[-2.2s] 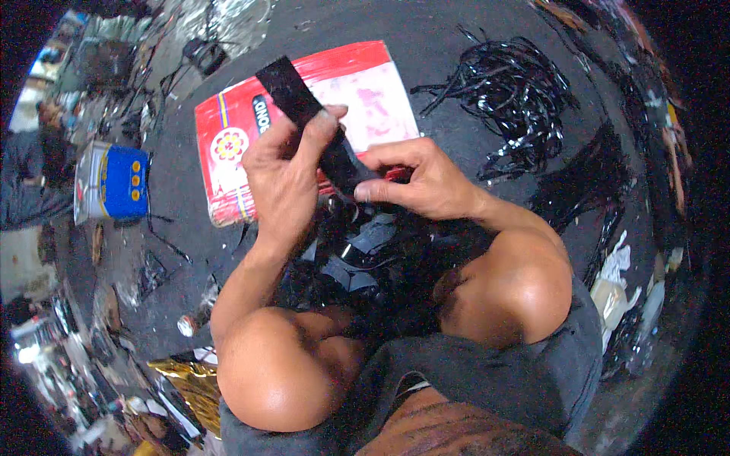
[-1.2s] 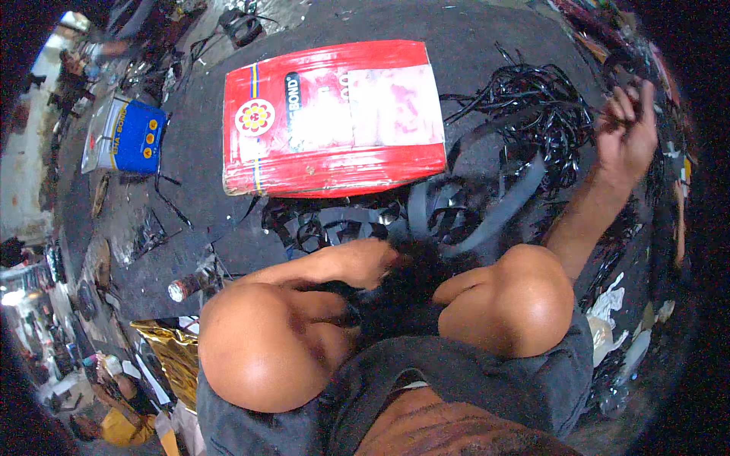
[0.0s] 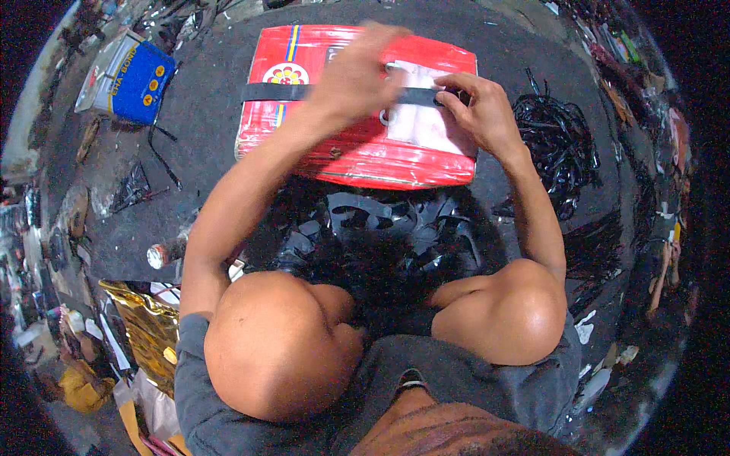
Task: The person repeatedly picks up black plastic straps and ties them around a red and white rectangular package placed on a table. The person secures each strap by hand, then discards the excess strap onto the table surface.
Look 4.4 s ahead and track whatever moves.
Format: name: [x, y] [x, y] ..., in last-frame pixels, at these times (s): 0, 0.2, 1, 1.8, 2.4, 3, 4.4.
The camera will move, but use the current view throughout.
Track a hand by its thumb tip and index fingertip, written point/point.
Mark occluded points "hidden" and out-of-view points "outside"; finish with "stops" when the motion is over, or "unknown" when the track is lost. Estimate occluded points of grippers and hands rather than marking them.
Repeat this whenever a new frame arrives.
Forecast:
black plastic strap: [331, 93] [332, 92] [340, 86] [352, 95] [353, 94] [472, 108] [481, 115]
left hand: [393, 68]/[392, 31] [447, 101]/[445, 82] [440, 103]/[437, 95] [462, 103]/[458, 100] [465, 103]/[461, 98] [469, 102]/[466, 98] [466, 105]/[467, 102]
right hand: [441, 95]/[442, 84] [448, 97]/[457, 82] [457, 109]/[460, 98] [475, 97]/[474, 109] [478, 76]/[481, 81] [505, 135]/[507, 136] [470, 123]/[469, 127]

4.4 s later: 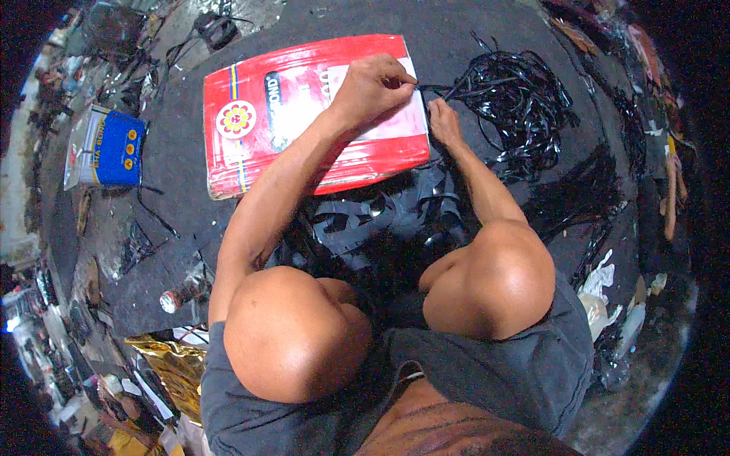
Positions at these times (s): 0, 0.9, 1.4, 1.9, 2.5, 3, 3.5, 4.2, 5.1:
black plastic strap: hidden hidden [345, 184] [337, 173] [495, 134] [346, 197] [306, 124] [285, 113] [287, 110]
left hand: [408, 86]/[409, 83] [372, 236]/[365, 224] [338, 185]/[339, 163] [337, 155]/[334, 123] [359, 262]/[378, 237] [355, 176]/[347, 156] [235, 143]/[235, 143] [381, 91]/[376, 81] [382, 92]/[377, 87]
right hand: [430, 101]/[431, 106] [567, 69]/[572, 69] [379, 199]/[362, 170] [391, 176]/[384, 159] [588, 82]/[577, 75] [372, 179]/[375, 172] [390, 108]/[392, 114] [389, 86]/[391, 75] [402, 92]/[403, 80]

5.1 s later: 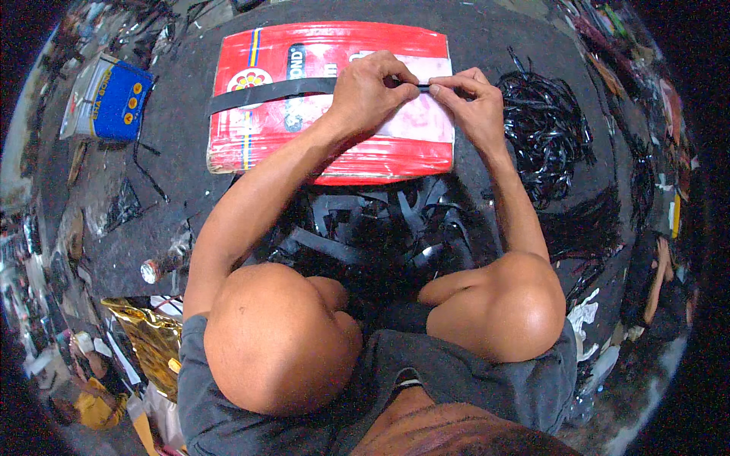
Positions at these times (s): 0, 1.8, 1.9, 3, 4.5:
black plastic strap: [308, 87] [336, 89] [343, 89] [455, 101] hidden
left hand: [415, 89]/[410, 82] [444, 92]/[442, 88] [444, 92]/[443, 88] [444, 86]/[441, 82] [412, 231]/[409, 227]
right hand: [434, 93]/[437, 81] [459, 99]/[462, 104] [460, 103]/[464, 109] [461, 116]/[461, 117] [572, 94]/[572, 88]

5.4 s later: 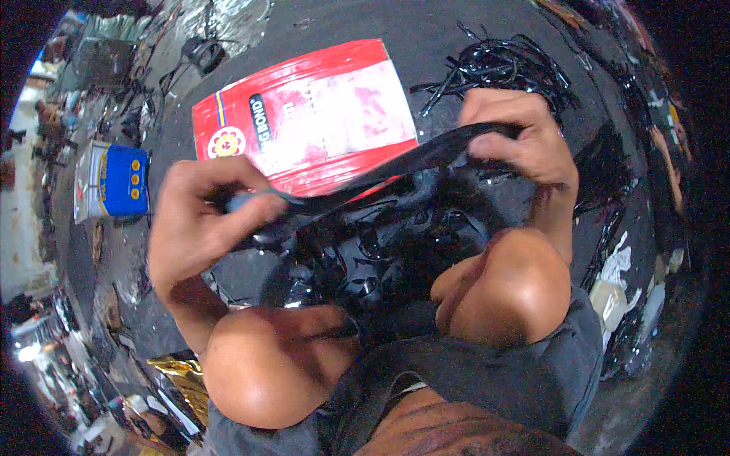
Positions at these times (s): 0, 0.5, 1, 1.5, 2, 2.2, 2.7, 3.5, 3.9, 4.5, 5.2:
black plastic strap: [382, 173] [436, 169] [430, 179] [484, 107] [295, 137] [269, 128] [277, 135] [278, 131] [279, 131] [286, 128] [295, 126]
left hand: [276, 200]/[265, 198] [349, 241]/[331, 246] [424, 236]/[432, 177] [380, 269]/[377, 188] [218, 188]/[219, 194] [171, 184]/[176, 196] [372, 102]/[366, 88] [375, 102]/[370, 94] [372, 99]/[368, 95] [378, 94]/[374, 93] [393, 90]/[390, 88]
right hand: [470, 155]/[468, 138] [499, 103]/[489, 102] [457, 199]/[413, 146] [488, 105]/[465, 81] [408, 88]/[416, 84] [387, 85]/[392, 88] [383, 95]/[389, 83] [391, 104]/[390, 91] [390, 97]/[390, 86] [396, 80]/[407, 87] [394, 49]/[406, 57]

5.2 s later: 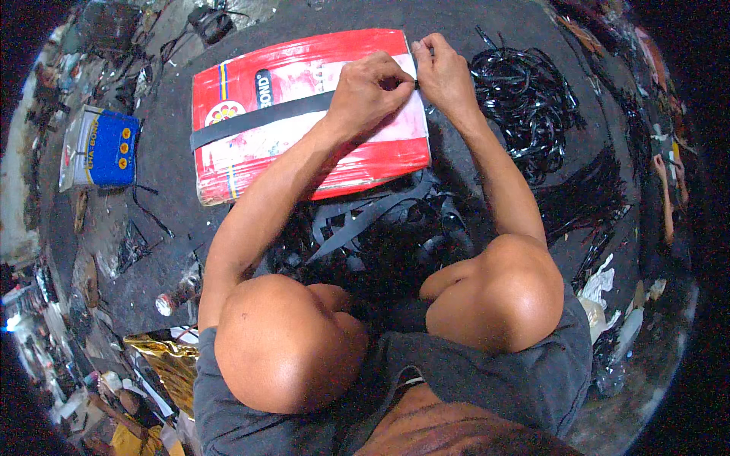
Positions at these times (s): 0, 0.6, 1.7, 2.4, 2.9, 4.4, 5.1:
black plastic strap: [299, 106] [412, 82] [435, 90] hidden hidden hidden hidden
black plastic strap: [363, 220] [363, 220] [363, 220] [397, 216] [336, 166] [274, 118] [278, 114]
left hand: [408, 83]/[405, 81] [419, 82]/[413, 79] [401, 99]/[420, 87] [367, 231]/[362, 207] [257, 188]/[251, 177] [379, 102]/[379, 92] [382, 100]/[380, 92]
right hand: [414, 42]/[424, 52] [467, 100]/[473, 103] [442, 103]/[447, 108] [475, 80]/[476, 68] [389, 189]/[378, 171] [397, 101]/[399, 89] [401, 106]/[401, 91]

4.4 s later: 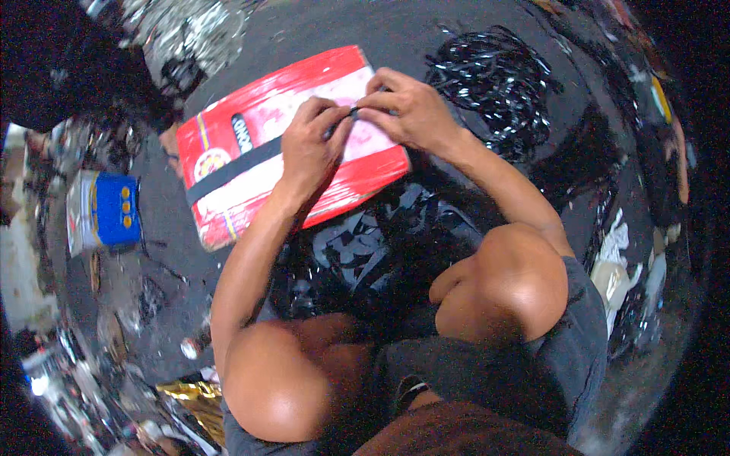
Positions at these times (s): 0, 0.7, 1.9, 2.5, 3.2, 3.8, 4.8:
black plastic strap: [257, 157] [260, 153] [264, 141] [265, 141] [271, 154] stops
small thin dark tool: hidden hidden [171, 304] [171, 304] [175, 293] [158, 242] hidden
left hand: [349, 121]/[347, 111] [352, 118]/[348, 111] [359, 111]/[356, 107] [361, 122]/[353, 108] [186, 271]/[184, 281] [168, 236]/[165, 234] [103, 159]/[99, 156]
right hand: [366, 115]/[365, 104] [371, 119]/[367, 105] [381, 92]/[386, 80] [386, 81]/[392, 70] [387, 90]/[390, 82] [392, 92]/[394, 81] [384, 97]/[384, 89]

